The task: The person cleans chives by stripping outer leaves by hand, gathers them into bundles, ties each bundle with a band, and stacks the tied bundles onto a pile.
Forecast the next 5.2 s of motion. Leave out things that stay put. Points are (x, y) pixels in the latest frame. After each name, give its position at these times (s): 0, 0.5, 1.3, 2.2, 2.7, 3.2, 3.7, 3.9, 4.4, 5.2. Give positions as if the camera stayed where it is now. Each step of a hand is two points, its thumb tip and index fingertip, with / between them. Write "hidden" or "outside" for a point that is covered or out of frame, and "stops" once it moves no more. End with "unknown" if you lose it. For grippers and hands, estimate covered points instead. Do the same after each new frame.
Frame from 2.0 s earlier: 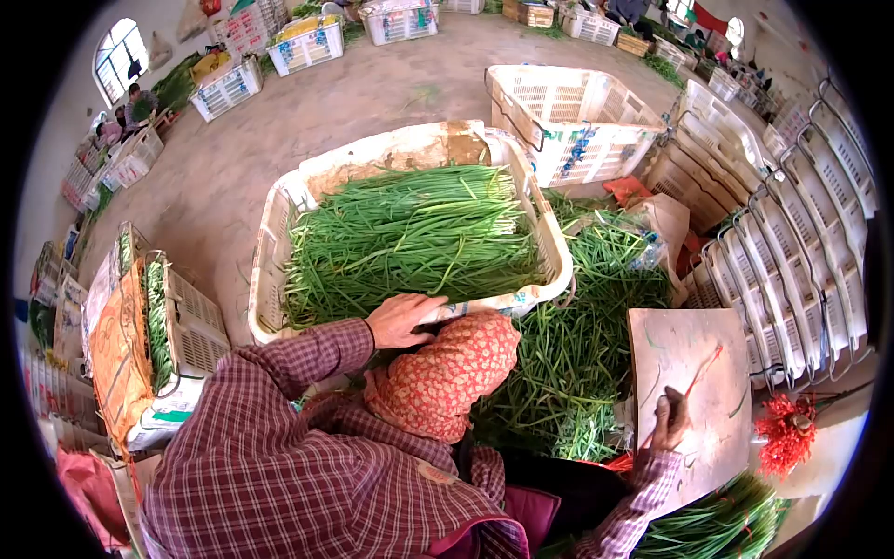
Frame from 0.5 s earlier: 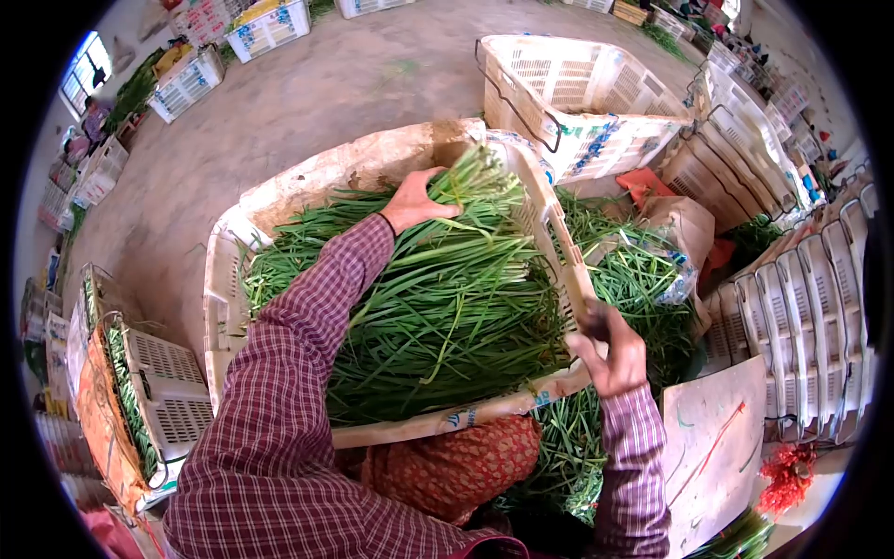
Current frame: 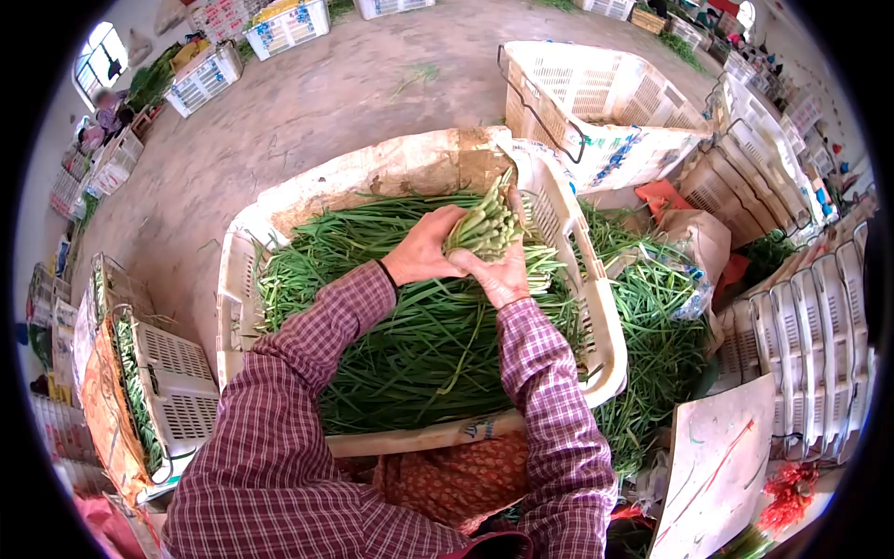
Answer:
bunch of green chives: (472, 240) (547, 263) outside outside (539, 533) (537, 545) (577, 532) (569, 517) (567, 518) (562, 497)
left hand: (472, 275)/(474, 218) (440, 305)/(446, 243) outside/(644, 484) outside outside/(490, 539) outside/(495, 548) outside/(541, 534) (498, 553)/(533, 517) (499, 546)/(534, 516) (476, 555)/(512, 502)
right hand: (452, 254)/(508, 191) (643, 241)/(666, 210) outside outside outside outside unknown

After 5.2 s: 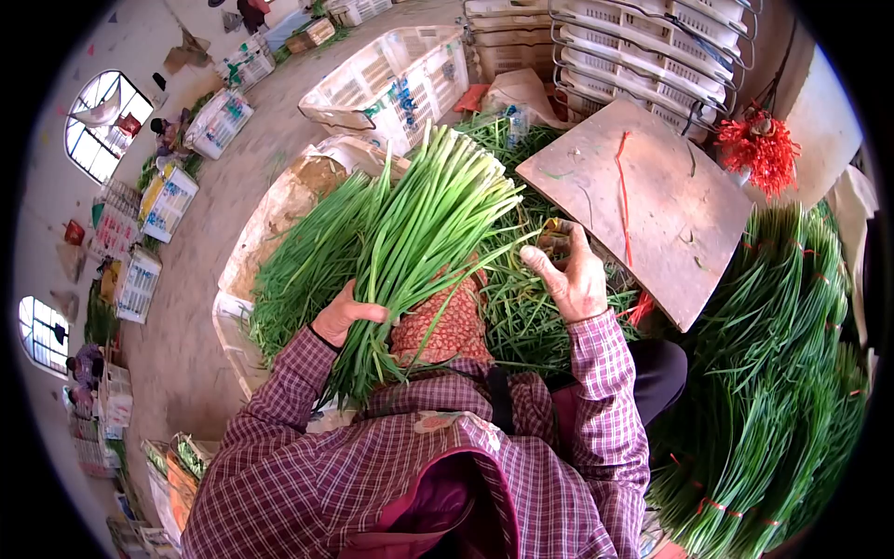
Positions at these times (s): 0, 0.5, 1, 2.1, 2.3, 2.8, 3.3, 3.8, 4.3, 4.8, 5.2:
bunch of green chives: (416, 249) (406, 246) (398, 248) (393, 249) (398, 249) (395, 244) (402, 247) (407, 247) (407, 251) (414, 253) (423, 253)
left hand: (382, 318)/(393, 277) (363, 317)/(385, 305) (353, 326)/(379, 319) (349, 334)/(374, 330) (355, 333)/(382, 328) (356, 329)/(381, 321) (355, 334)/(381, 333) (368, 328)/(394, 319) (372, 326)/(395, 315) (382, 321)/(399, 298) (394, 328)/(409, 288)
right hand: (525, 249)/(553, 233) (540, 241)/(556, 214) (580, 221)/(583, 211) (640, 216)/(649, 203) (519, 255)/(538, 236) (532, 274)/(519, 273) (533, 239)/(543, 211) (543, 243)/(550, 231) (524, 252)/(520, 262) (526, 253)/(529, 245) (477, 231)/(483, 235)

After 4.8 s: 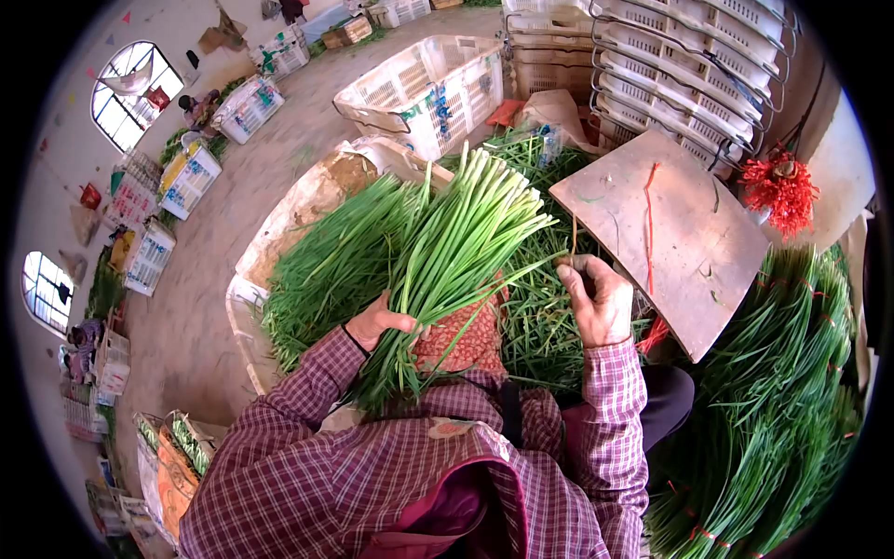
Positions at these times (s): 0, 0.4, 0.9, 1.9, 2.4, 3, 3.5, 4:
bunch of green chives: (450, 261) (459, 263) (459, 265) (459, 269) (459, 270) (460, 276) stops
left hand: (411, 325)/(429, 304) (424, 333)/(440, 295) (427, 331)/(441, 293) (422, 340)/(437, 294) (421, 343)/(435, 292) (424, 345)/(435, 291) stops
right hand: (562, 273)/(564, 266) (519, 247)/(523, 252) (518, 252)/(527, 253) (575, 241)/(581, 234) (609, 230)/(617, 233) (540, 261)/(564, 244) (553, 258)/(555, 252) (542, 274)/(556, 270)

